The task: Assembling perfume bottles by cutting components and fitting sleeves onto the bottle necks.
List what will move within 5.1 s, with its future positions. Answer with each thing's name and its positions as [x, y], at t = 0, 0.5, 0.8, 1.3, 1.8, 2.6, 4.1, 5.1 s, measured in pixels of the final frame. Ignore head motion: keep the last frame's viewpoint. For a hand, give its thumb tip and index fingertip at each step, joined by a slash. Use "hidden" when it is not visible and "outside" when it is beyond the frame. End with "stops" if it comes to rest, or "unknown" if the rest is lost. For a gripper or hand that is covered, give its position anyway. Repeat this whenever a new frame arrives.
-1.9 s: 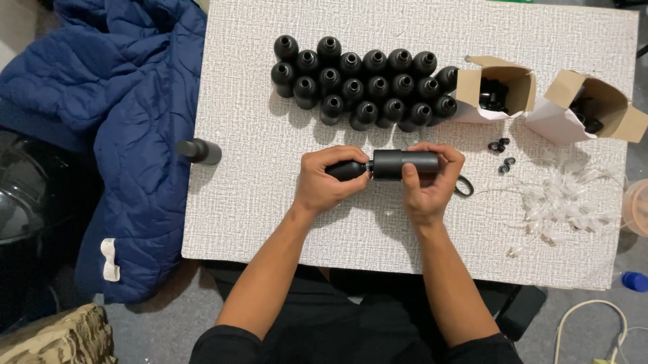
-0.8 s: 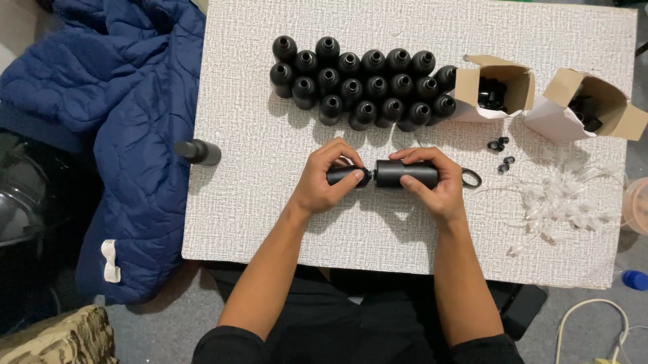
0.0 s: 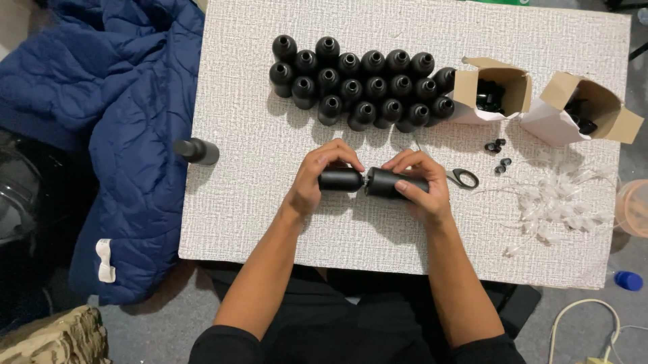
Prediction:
black perfume bottle: [340, 179] [339, 181] [334, 181] [339, 188] [342, 193] [343, 195] [347, 180] [340, 173]
black cylindrical pressing tool: [397, 185] [397, 189] [392, 194] [394, 197] [396, 198] [392, 200] [407, 190] [426, 165]
left hand: [326, 158]/[361, 174] [329, 142]/[360, 140] [311, 140]/[351, 131] [332, 148]/[365, 141] [335, 159]/[377, 164] [335, 169]/[375, 176] [350, 179]/[364, 152] [347, 169]/[357, 155]
right hand: [394, 184]/[395, 173] [447, 166]/[378, 178] [454, 157]/[376, 179] [458, 158]/[378, 182] [453, 162]/[381, 184] [445, 168]/[376, 187] [475, 154]/[407, 178] [430, 177]/[441, 148]

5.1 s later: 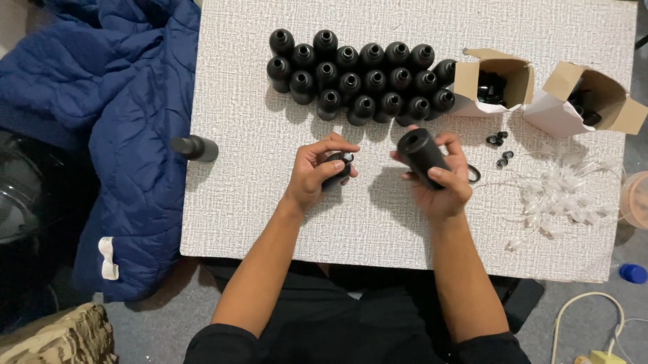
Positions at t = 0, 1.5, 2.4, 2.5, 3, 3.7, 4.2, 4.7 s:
black perfume bottle: [338, 169] [352, 159] [353, 156] [356, 152] [364, 153] [365, 156] stops
black cylindrical pressing tool: [424, 159] [455, 128] stops
left hand: [345, 164]/[355, 150] [352, 153]/[367, 139] [351, 152]/[362, 130] [351, 157]/[363, 129] [361, 157]/[357, 132] [370, 160]/[363, 137] [371, 163]/[361, 133] [370, 167]/[363, 141]
right hand: [430, 171]/[441, 142] [440, 154]/[442, 151] [394, 157]/[395, 151] [366, 156]/[369, 135] [372, 162]/[378, 138] [380, 164]/[377, 140] [366, 169]/[372, 136] [369, 174]/[375, 138]

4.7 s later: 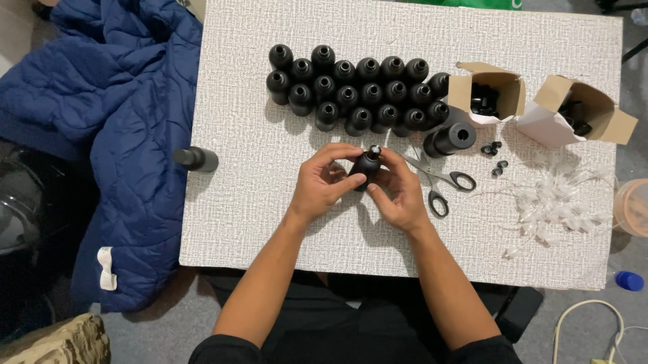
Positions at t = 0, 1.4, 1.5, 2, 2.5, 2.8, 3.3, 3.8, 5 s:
black perfume bottle: [364, 169] [356, 167] [356, 167] [354, 168] [349, 176] stops
small black spray nozzle cap: [486, 150] [486, 150] [486, 151] [495, 148] [388, 165] [383, 167] [383, 169] [382, 169] [377, 170]
left hand: [368, 177]/[360, 152] [365, 180]/[360, 154] [365, 180]/[360, 154] [364, 180]/[362, 154] [362, 183]/[366, 161] [365, 185]/[369, 161] [366, 187]/[368, 164] [368, 187]/[368, 163] [372, 188]/[372, 168]
right hand: [367, 184]/[372, 150] [489, 161]/[497, 144] [487, 160]/[495, 142] [494, 150]/[497, 143] [382, 170]/[396, 158] [387, 168]/[386, 160] [385, 170]/[386, 161] [383, 171]/[387, 165] [371, 176]/[383, 181]

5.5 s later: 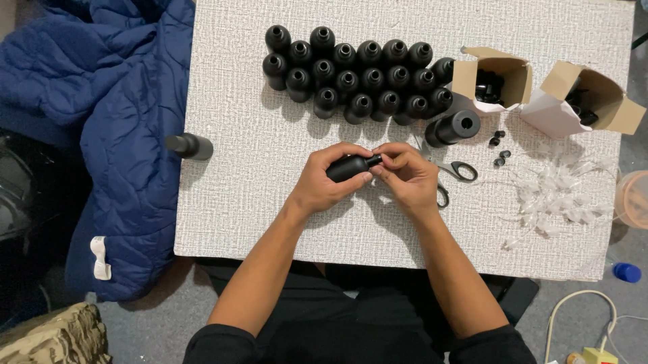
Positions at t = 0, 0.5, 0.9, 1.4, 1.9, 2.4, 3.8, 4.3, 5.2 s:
black perfume bottle: [348, 168] [347, 168] [346, 168] [351, 163] [359, 162] [359, 164] [363, 173] stops
small black spray nozzle cap: [378, 159] [376, 159] [374, 159] [381, 146] [372, 138] [363, 142] [369, 150] [368, 148] [367, 154]
left hand: [373, 178]/[373, 157] [373, 178]/[372, 157] [370, 178]/[370, 157] [360, 167]/[372, 146] [373, 178]/[365, 128] [373, 180]/[367, 134] [377, 193]/[365, 130] stops
right hand: [369, 166]/[382, 170] [368, 166]/[379, 170] [367, 165]/[378, 173] [377, 160]/[386, 140] [377, 163]/[384, 135] [374, 165]/[376, 140] [352, 192]/[367, 141] [353, 192]/[366, 141] [349, 195]/[363, 145]

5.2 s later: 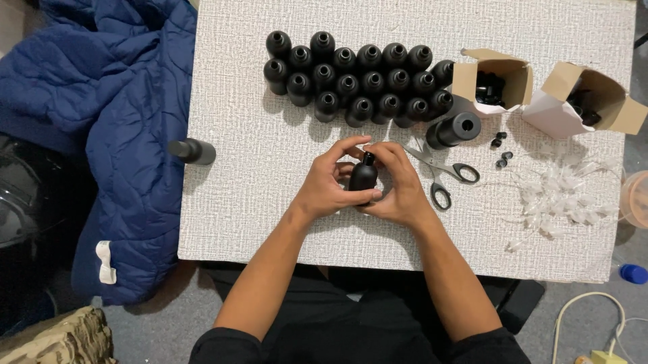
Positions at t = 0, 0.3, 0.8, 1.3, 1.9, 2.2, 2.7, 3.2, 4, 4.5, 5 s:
black perfume bottle: [363, 177] [363, 175] [371, 170] [359, 153] [356, 159] [346, 160] [346, 169] [350, 172] stops
small black spray nozzle cap: [369, 157] [368, 153] [387, 146] [372, 130] [375, 136] [369, 142] [377, 156] [379, 162] hidden hidden hidden
black neck sleeve: hidden hidden hidden hidden hidden [601, 81] [409, 153] [392, 155] [378, 151] [372, 146] [364, 151]
left hand: [380, 196]/[369, 135] [379, 191]/[368, 132] [380, 195]/[374, 141] [368, 173]/[359, 136] [364, 177]/[362, 142] [362, 172]/[362, 147] [367, 180]/[364, 153] [373, 184]/[371, 159] [368, 179]/[365, 141] [374, 180]/[371, 129] [367, 182]/[368, 137]
right hand: [351, 198]/[365, 148] [352, 194]/[367, 142] [356, 192]/[391, 136] [505, 130]/[516, 120] [572, 97]/[579, 86] [596, 87]/[621, 78] [423, 156]/[410, 141] [404, 155]/[402, 146] [361, 181]/[386, 139] [341, 193]/[379, 131] [339, 196]/[371, 136]

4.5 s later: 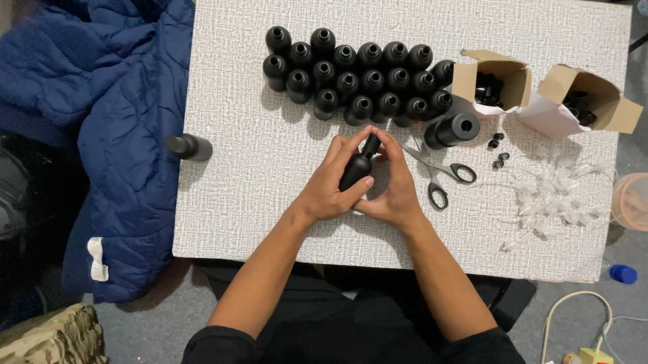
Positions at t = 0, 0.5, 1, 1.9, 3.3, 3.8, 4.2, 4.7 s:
black neck sleeve: [372, 145] [363, 149] [367, 151] [363, 157] [377, 143] [375, 150] [372, 155] [374, 140]
left hand: [373, 179]/[371, 128] [366, 181]/[367, 136] [366, 181]/[369, 140] [364, 183]/[371, 145] [377, 175]/[371, 141] [377, 175]/[372, 149] [375, 179]/[379, 161] [381, 178]/[370, 139]
right hand: [340, 192]/[379, 129] [337, 194]/[370, 135] [340, 188]/[367, 136] [353, 186]/[363, 144] [350, 179]/[386, 129] [347, 186]/[376, 138] [350, 190]/[370, 145] [353, 185]/[389, 128]

